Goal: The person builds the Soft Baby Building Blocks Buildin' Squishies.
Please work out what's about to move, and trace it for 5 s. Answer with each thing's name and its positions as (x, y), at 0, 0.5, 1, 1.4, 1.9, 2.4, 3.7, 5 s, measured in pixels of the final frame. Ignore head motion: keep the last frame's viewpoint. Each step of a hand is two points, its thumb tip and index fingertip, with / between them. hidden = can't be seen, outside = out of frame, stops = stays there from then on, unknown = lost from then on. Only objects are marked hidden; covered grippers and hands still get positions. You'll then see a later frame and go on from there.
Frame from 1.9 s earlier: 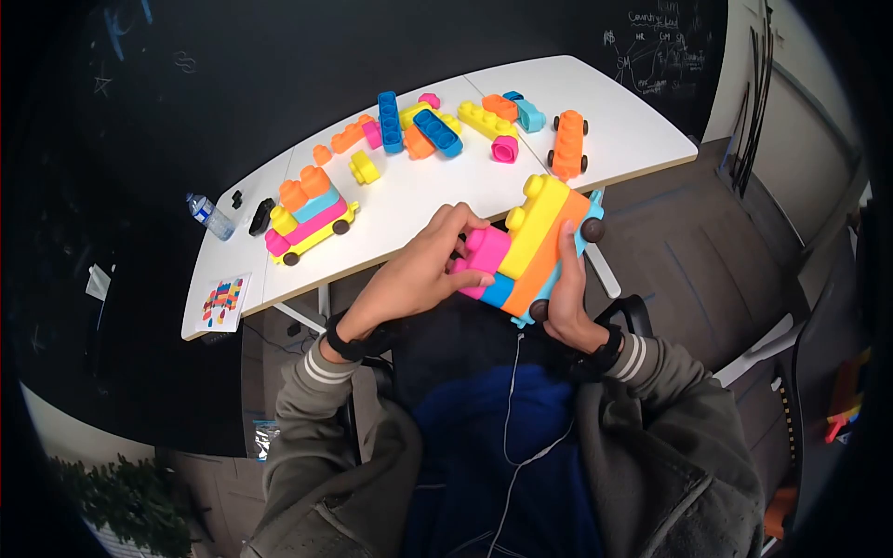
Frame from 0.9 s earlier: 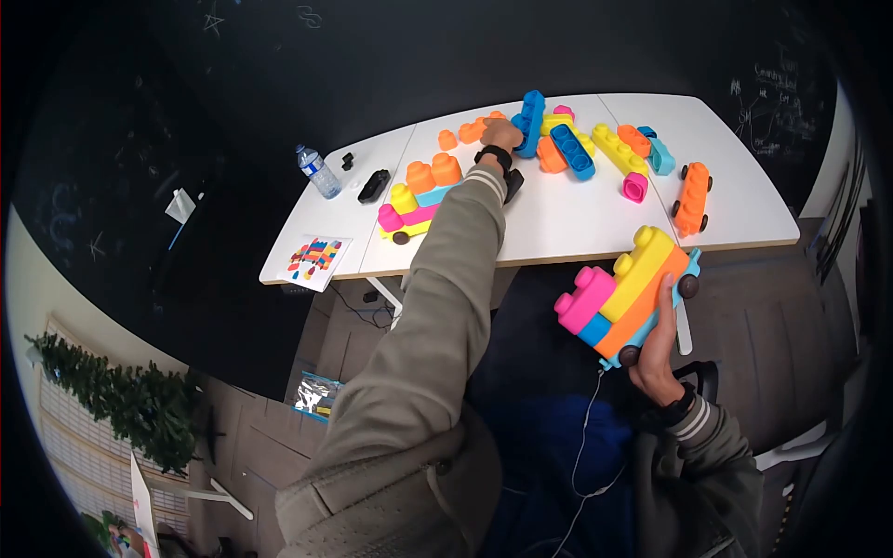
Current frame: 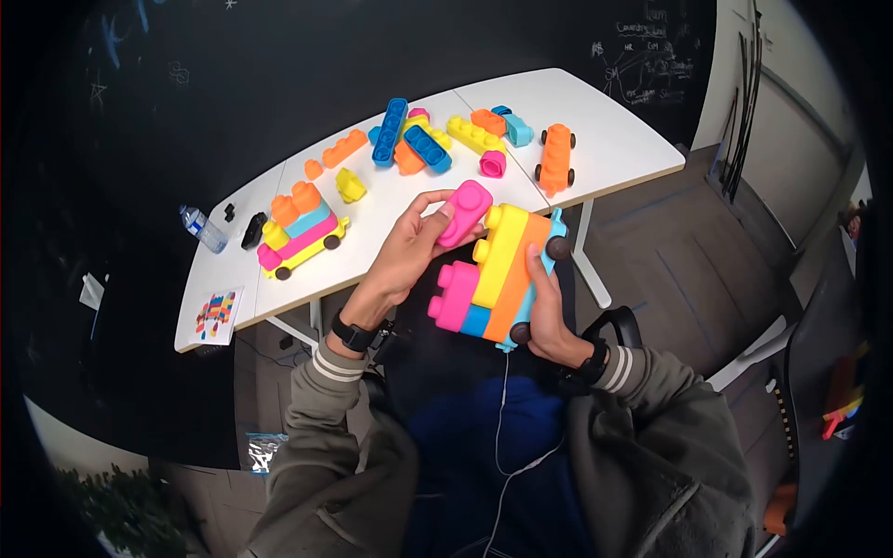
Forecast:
multicolored block wagon with light blue base: (508, 276) (507, 276) (504, 279) (489, 288) (493, 279) (495, 278) (492, 287) (503, 268)
pink two-stud block: (463, 213) (456, 233) (464, 241) (446, 257) (452, 246) (458, 240) (458, 258) (484, 232)
pink two-stud block: (453, 296) (454, 302) (451, 307) (445, 320) (453, 307) (447, 303) (452, 322) (470, 297)
long blue four-stud block: (389, 131) (389, 131) (389, 131) (389, 131) (377, 126) (324, 168) (413, 286) (438, 255)
left hand: (449, 201)/(462, 192) (462, 236)/(465, 224) (476, 252)/(471, 237) (401, 142)/(392, 145) (387, 147)/(373, 136) (327, 135)/(300, 124) (435, 233)/(417, 228) (410, 163)/(387, 138)
right hand: (534, 243)/(508, 236) (526, 243)/(507, 233) (518, 247)/(502, 238) (506, 254)/(490, 248) (512, 244)/(495, 240) (520, 237)/(474, 234) (512, 254)/(492, 245) (536, 234)/(503, 234)

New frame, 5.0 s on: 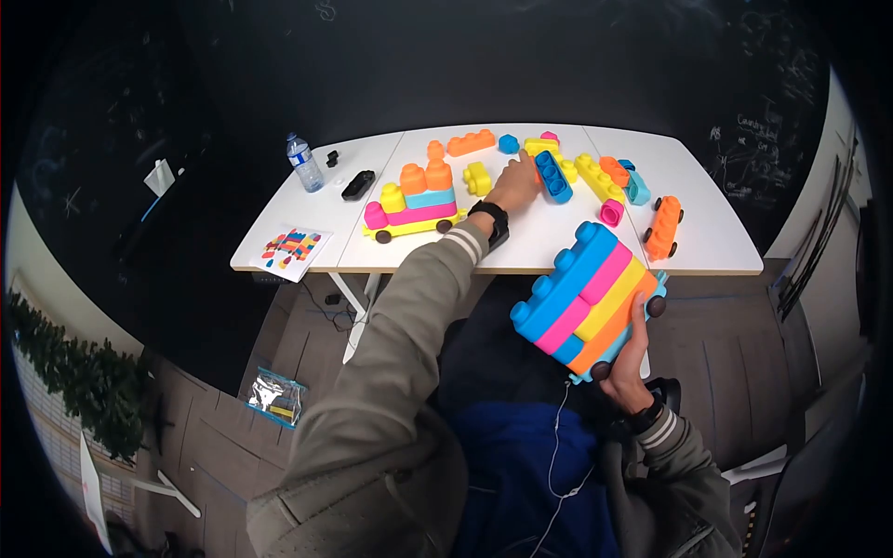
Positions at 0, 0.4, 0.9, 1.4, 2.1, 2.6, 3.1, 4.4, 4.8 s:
multicolored block wagon with light blue base: (600, 310) (600, 312) (603, 307) (608, 298) (609, 307) (603, 310) (614, 310) (610, 313) (582, 268)
pink two-stud block: (607, 273) (603, 273) (604, 270) (611, 264) (617, 269) (610, 276) (630, 281) (631, 291) (617, 263)
pink two-stud block: (562, 325) (561, 325) (563, 321) (571, 310) (570, 315) (564, 322) (577, 324) (568, 335) (545, 247)
long blue four-stud block: (565, 279) (566, 283) (591, 266) (600, 253) (586, 272) (571, 283) (588, 277) (589, 286) (588, 225)
small orange one-stud block: (435, 149) (435, 149) hidden hidden (534, 266) (522, 298) (523, 290) (511, 312) (528, 184)
left hand: (537, 182)/(522, 151) (517, 173)/(516, 157) (465, 133)/(453, 127) (428, 144)/(416, 141) (530, 256)/(538, 249) (521, 298)/(522, 284) (539, 306)/(537, 275) (577, 370)/(585, 326) (528, 280)/(533, 243)
right hand: (641, 290)/(608, 280) (641, 290)/(609, 279) (651, 290)/(624, 277) (656, 282)/(629, 274) (655, 295)/(625, 280) (650, 302)/(621, 286) (662, 304)/(630, 284) (660, 309)/(634, 277) (609, 300)/(617, 264)

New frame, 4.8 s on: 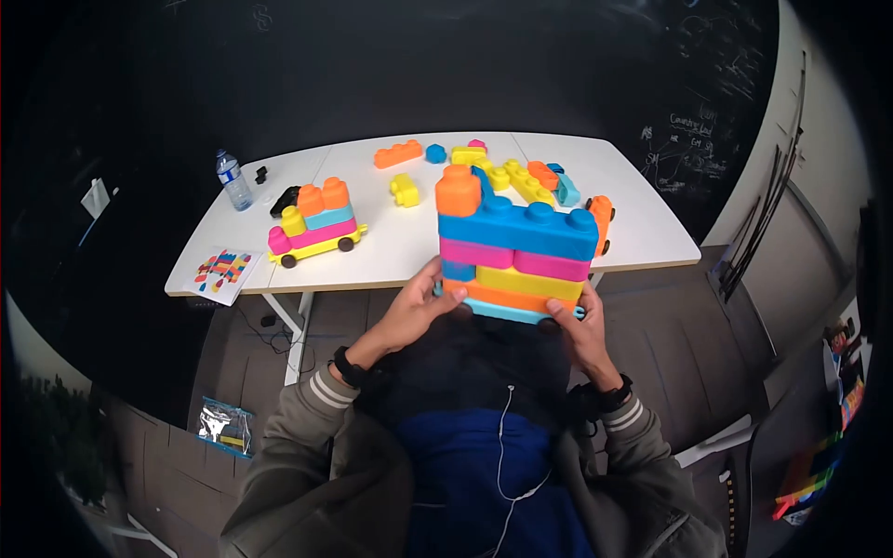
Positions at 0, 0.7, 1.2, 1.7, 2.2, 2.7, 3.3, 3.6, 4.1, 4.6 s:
multicolored block wagon with light blue base: (516, 272) (448, 218) (432, 217) (428, 211) stops
pink two-stud block: (551, 264) (470, 210) (453, 207) stops
pink two-stud block: (477, 254) (416, 198) (400, 197) stops
long blue four-stud block: (519, 229) (446, 181) (430, 181) stops
small orange one-stud block: (458, 193) (403, 154) (385, 155) stops
orange wheeled base: (601, 220) (601, 220) (601, 220) (604, 219) (452, 337) (471, 368) (476, 373) (464, 357) (456, 376) (453, 382)
blue three-stud block: (483, 191) (483, 191) (483, 191) hidden hidden hidden (523, 187) (518, 293) (466, 334) (461, 339)
left hand: (462, 288)/(464, 251) (430, 251)/(388, 208) (442, 268)/(424, 221) (468, 290)/(452, 244) (430, 285)/(441, 279) (458, 315)/(457, 324) (467, 328)/(488, 335) (440, 303)/(478, 322) (460, 312)/(482, 324) (468, 322)/(480, 339)
right hand: (546, 300)/(551, 265) (461, 242)/(473, 216) (544, 227)/(558, 208) (604, 231)/(609, 218) (505, 360)/(483, 337) (486, 197)/(486, 173) (536, 182)/(545, 179) (523, 334)/(526, 285) (470, 381)/(467, 342) (459, 380)/(460, 348)

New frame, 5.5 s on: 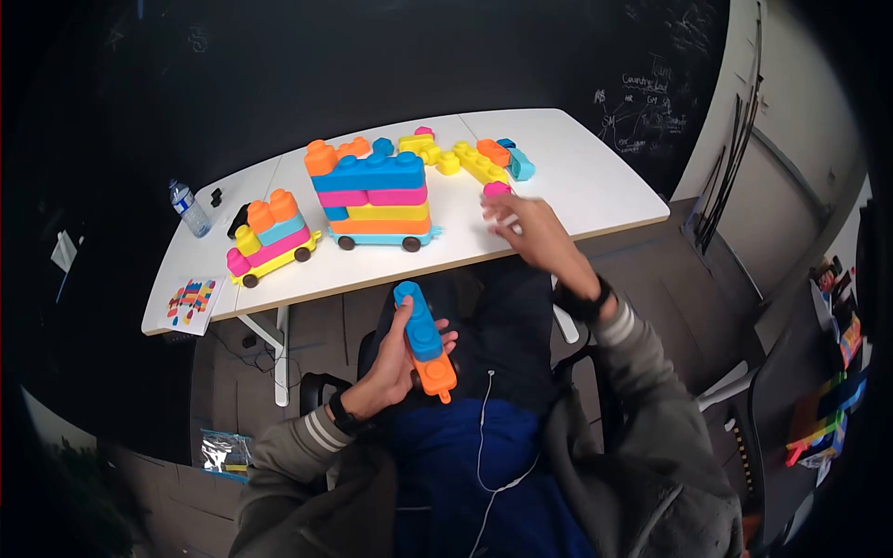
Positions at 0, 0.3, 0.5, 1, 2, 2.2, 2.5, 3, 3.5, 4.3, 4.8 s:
orange wheeled base: (431, 363) (430, 361) (434, 367) (439, 373) (422, 367) (421, 365) (416, 361) (429, 375) (431, 333) (440, 315) (443, 311)
blue three-stud block: (419, 321) (413, 318) (420, 323) (428, 328) (414, 326) (418, 327) (420, 327) (435, 337) (446, 330) (449, 331) (453, 329)
small yellow one-stud block: (448, 163) hidden hidden hidden (441, 367) (437, 373) (436, 383) (447, 393) (445, 390) hidden hidden
orange two-stud block: (493, 152) (493, 152) (493, 152) (493, 152) (493, 152) (493, 152) (493, 152) (493, 152) (480, 151) (387, 144) (415, 160)
left hand: (407, 294)/(433, 309) (400, 293)/(430, 307) (403, 296)/(435, 313) (418, 304)/(439, 317) (411, 309)/(428, 317) (418, 315)/(427, 322) (430, 334)/(430, 325) (446, 341)/(448, 332) (455, 341)/(452, 312) (444, 352)/(444, 318) (444, 352)/(435, 311)
right hand: (495, 224)/(486, 201) (442, 164)/(431, 152) (440, 169)/(424, 153) (443, 184)/(432, 164) (448, 397)/(438, 347) (444, 396)/(434, 347) (438, 411)/(433, 363) (484, 186)/(489, 176) (486, 141)/(488, 132) (391, 149)/(384, 141) (427, 174)/(411, 166)

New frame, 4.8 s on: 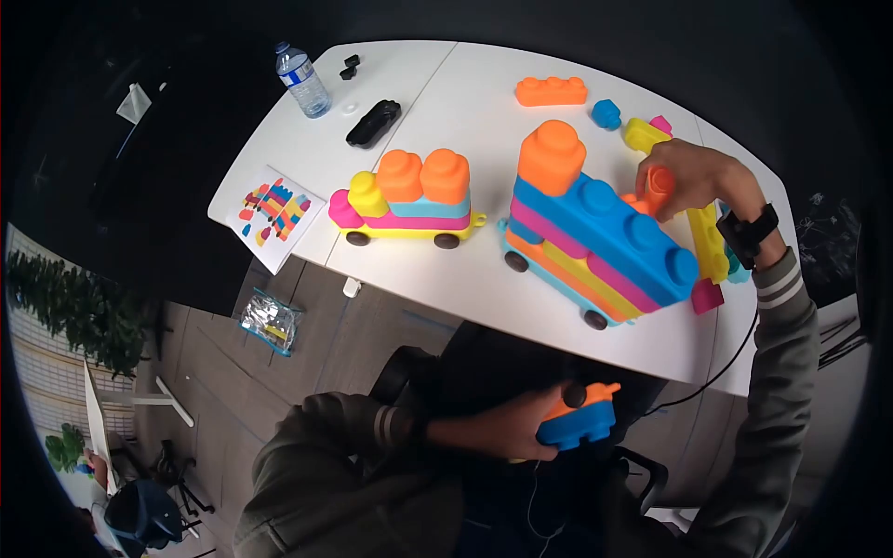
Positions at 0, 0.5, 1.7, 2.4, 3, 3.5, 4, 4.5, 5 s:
orange wheeled base: (579, 399) (532, 428) (534, 427) (512, 415) (473, 416) (464, 416) (451, 410) (494, 405) (494, 410)
blue three-stud block: (576, 427) (558, 434) (553, 428) (536, 402) (495, 406) (479, 404) (467, 395) (516, 391) (516, 398)
small yellow one-stud block: hidden (521, 487) (532, 480) (550, 453) (517, 463) (500, 460) (475, 469) (516, 472) (512, 478)
orange two-stud block: (636, 205) (708, 203) (589, 444) (562, 386) (538, 397) (519, 396) (497, 393) (556, 385) (563, 394)
orange two-stud block: (659, 186) (751, 215) (601, 462) (602, 465) (560, 475) (533, 488) (509, 473) (555, 471) (554, 479)
left hand: (552, 448)/(572, 388) (559, 463)/(568, 397) (565, 455)/(561, 412) (542, 419)/(537, 368) (515, 433)/(479, 367) (514, 453)/(475, 357) (486, 422)/(522, 384) (549, 426)/(572, 383) (547, 434)/(570, 391)
right hand: (666, 225)/(649, 187) (723, 221)/(736, 193) (577, 455)/(614, 430) (609, 459)/(637, 447) (535, 484)/(567, 451) (499, 519)/(540, 453) (685, 233)/(693, 205) (675, 166)/(664, 116) (665, 168)/(663, 128)

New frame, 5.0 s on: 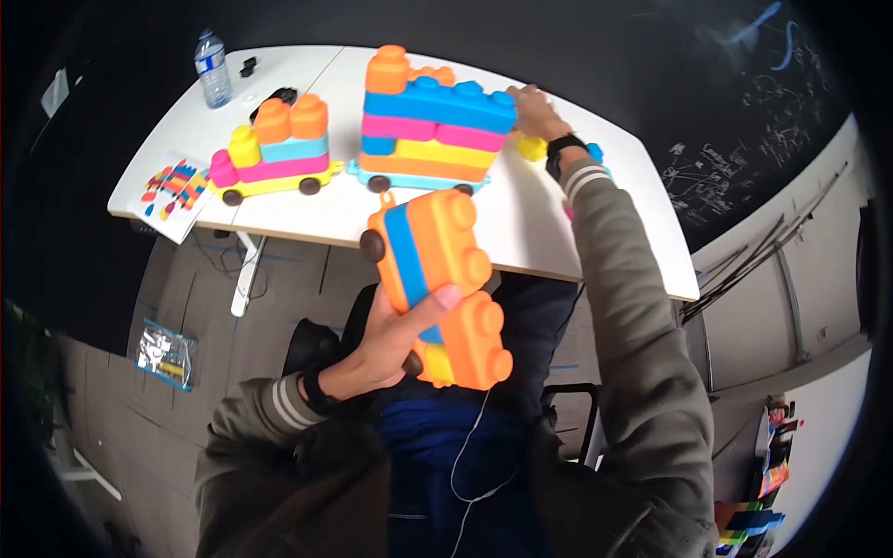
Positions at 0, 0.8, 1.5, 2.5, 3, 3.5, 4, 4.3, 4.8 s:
orange wheeled base: (393, 286) (402, 302) (415, 328) (435, 336) (438, 338) (442, 334) (415, 323) (407, 320) (420, 323)
blue three-stud block: (410, 268) (417, 278) (432, 297) (455, 316) (462, 320) (465, 320) (436, 301) (428, 298) (442, 302)
small yellow one-stud block: (435, 363) (445, 366) (449, 375) (455, 386) (454, 391) (455, 387) (458, 380) stops
orange two-stud block: (451, 241) (452, 251) (463, 272) (481, 301) (492, 308) (495, 310) (465, 275) (454, 273) (468, 283)
orange two-stud block: (477, 340) (478, 337) (479, 350) (483, 369) (486, 379) (483, 373) (491, 357) (481, 352) (479, 361)
yellow two-stud block: hidden (542, 131) (489, 401) (512, 299) (518, 306) (525, 312) (509, 278) (495, 271) (504, 288)
small yellow one-stud block: (532, 145) (532, 145) (532, 145) (532, 145) (532, 145) (532, 145) (532, 145) (457, 386) (489, 316)
left hand: (451, 288)/(459, 258) (450, 282)/(459, 267) (470, 305)/(469, 281) (486, 330)/(483, 314) (492, 336)/(490, 316) (493, 345)/(475, 298) (475, 314)/(473, 281) (460, 300)/(463, 278) (473, 309)/(468, 285)
right hand: (510, 123)/(506, 93) (543, 148)/(547, 118) (494, 423)/(484, 389) (531, 290)/(504, 281) (514, 302)/(493, 283) (515, 321)/(529, 271) (542, 301)/(495, 286) (453, 405)/(439, 373) (491, 332)/(497, 309)

